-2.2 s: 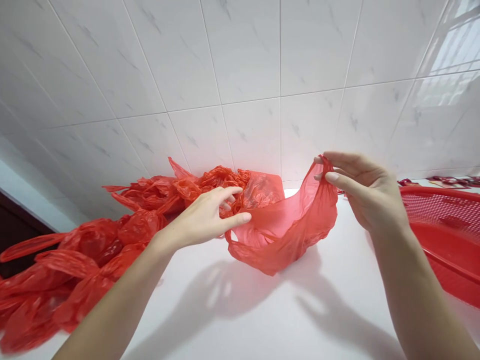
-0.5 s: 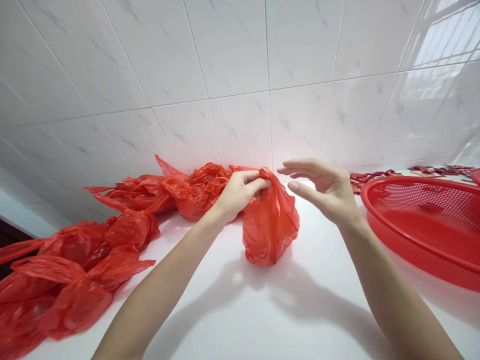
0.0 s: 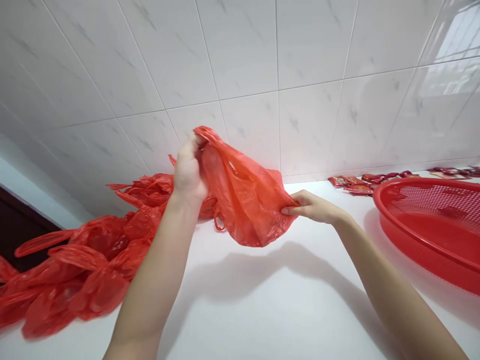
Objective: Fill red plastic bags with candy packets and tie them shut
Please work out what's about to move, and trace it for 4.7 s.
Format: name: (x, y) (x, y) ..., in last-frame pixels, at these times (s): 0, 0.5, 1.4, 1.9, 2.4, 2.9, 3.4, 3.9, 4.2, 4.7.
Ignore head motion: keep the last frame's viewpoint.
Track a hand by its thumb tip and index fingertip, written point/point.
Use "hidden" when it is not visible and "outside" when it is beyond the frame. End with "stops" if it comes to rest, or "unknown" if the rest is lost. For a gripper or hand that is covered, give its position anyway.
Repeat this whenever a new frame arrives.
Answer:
filled red plastic bag: (249, 198) (244, 206) (282, 212) (276, 221) (272, 224) (282, 229) (275, 230) (272, 232) (280, 233) (281, 233)
right hand: (279, 212)/(284, 219) (279, 217)/(266, 195) (305, 163)/(296, 174) (302, 161)/(295, 172) (280, 177)/(277, 191) (266, 195)/(274, 209) (272, 213)/(288, 212) (277, 212)/(264, 201) (277, 200)/(271, 194) (271, 209)/(266, 198)

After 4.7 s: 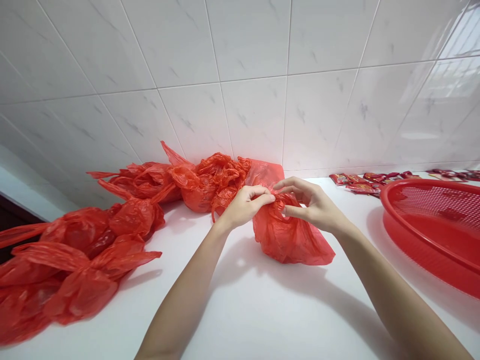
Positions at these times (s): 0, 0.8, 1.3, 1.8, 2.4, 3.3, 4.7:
filled red plastic bag: (289, 234) (273, 213) (270, 212) (284, 231) (264, 224) (266, 214) (279, 246)
left hand: (274, 196)/(270, 209) (251, 184)/(256, 173) (254, 183)/(254, 169) (281, 190)/(284, 193) (265, 175)/(270, 173) (256, 181)/(251, 176) (259, 177)/(251, 163)
right hand: (280, 208)/(274, 195) (302, 203)/(299, 207) (301, 188)/(301, 192) (281, 201)/(280, 183) (266, 215)/(273, 211) (283, 206)/(273, 212) (262, 228)/(270, 226)

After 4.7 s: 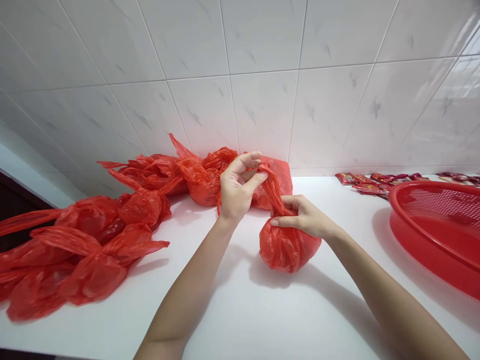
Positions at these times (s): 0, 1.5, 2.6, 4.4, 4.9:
filled red plastic bag: (287, 241) (295, 217) (300, 220) (44, 157) (72, 179)
left hand: (269, 172)/(262, 158) (270, 170)/(261, 153) (301, 206)/(303, 195) outside/(14, 68) unknown
right hand: (270, 223)/(277, 221) (287, 197)/(294, 197) (286, 196)/(295, 197) (298, 214)/(297, 218) (302, 247)/(302, 252)

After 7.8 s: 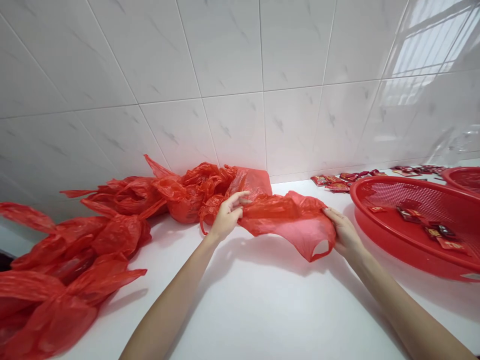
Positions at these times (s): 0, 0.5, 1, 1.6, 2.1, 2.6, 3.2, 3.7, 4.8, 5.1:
empty red plastic bag: (287, 220) (271, 225) (278, 229) (288, 237) (287, 248) (282, 240) (282, 241) (281, 240) (275, 245) (275, 242)
left hand: (242, 215)/(251, 194) (258, 209)/(255, 204) (250, 202)/(247, 199) (266, 237)/(263, 243) (261, 256)/(257, 247) (259, 251)/(257, 252) (266, 255)/(272, 254) (272, 252)/(274, 265) (254, 266)/(252, 263) (254, 267)/(253, 261)
right hand: (319, 206)/(317, 210) (295, 229)/(305, 203) (300, 227)/(302, 238) (303, 219)/(309, 231) (304, 234)/(301, 218) (293, 245)/(292, 246) (294, 252)/(291, 246) (296, 251)/(280, 237) (311, 235)/(301, 243) (319, 224)/(304, 225)

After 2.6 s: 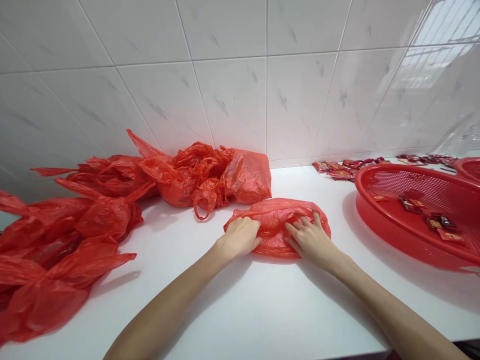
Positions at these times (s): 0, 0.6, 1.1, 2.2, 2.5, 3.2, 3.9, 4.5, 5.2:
empty red plastic bag: (279, 227) (279, 228) (277, 227) (271, 232) (272, 229) (276, 234) (274, 232) (275, 236) (255, 233)
left hand: (254, 237)/(253, 238) (262, 242)/(268, 241) (268, 240)/(269, 252) (249, 252)/(247, 248) (248, 253)/(248, 247) (257, 250)/(255, 250) (247, 236)/(245, 236) (252, 240)/(253, 241) (295, 267)/(300, 260)
right hand: (290, 232)/(289, 232) (290, 239)/(288, 233) (293, 238)/(277, 224) (309, 223)/(298, 230) (322, 213)/(305, 213) (294, 239)/(294, 237) (295, 245)/(294, 243) (296, 239)/(290, 234) (297, 236)/(289, 228)

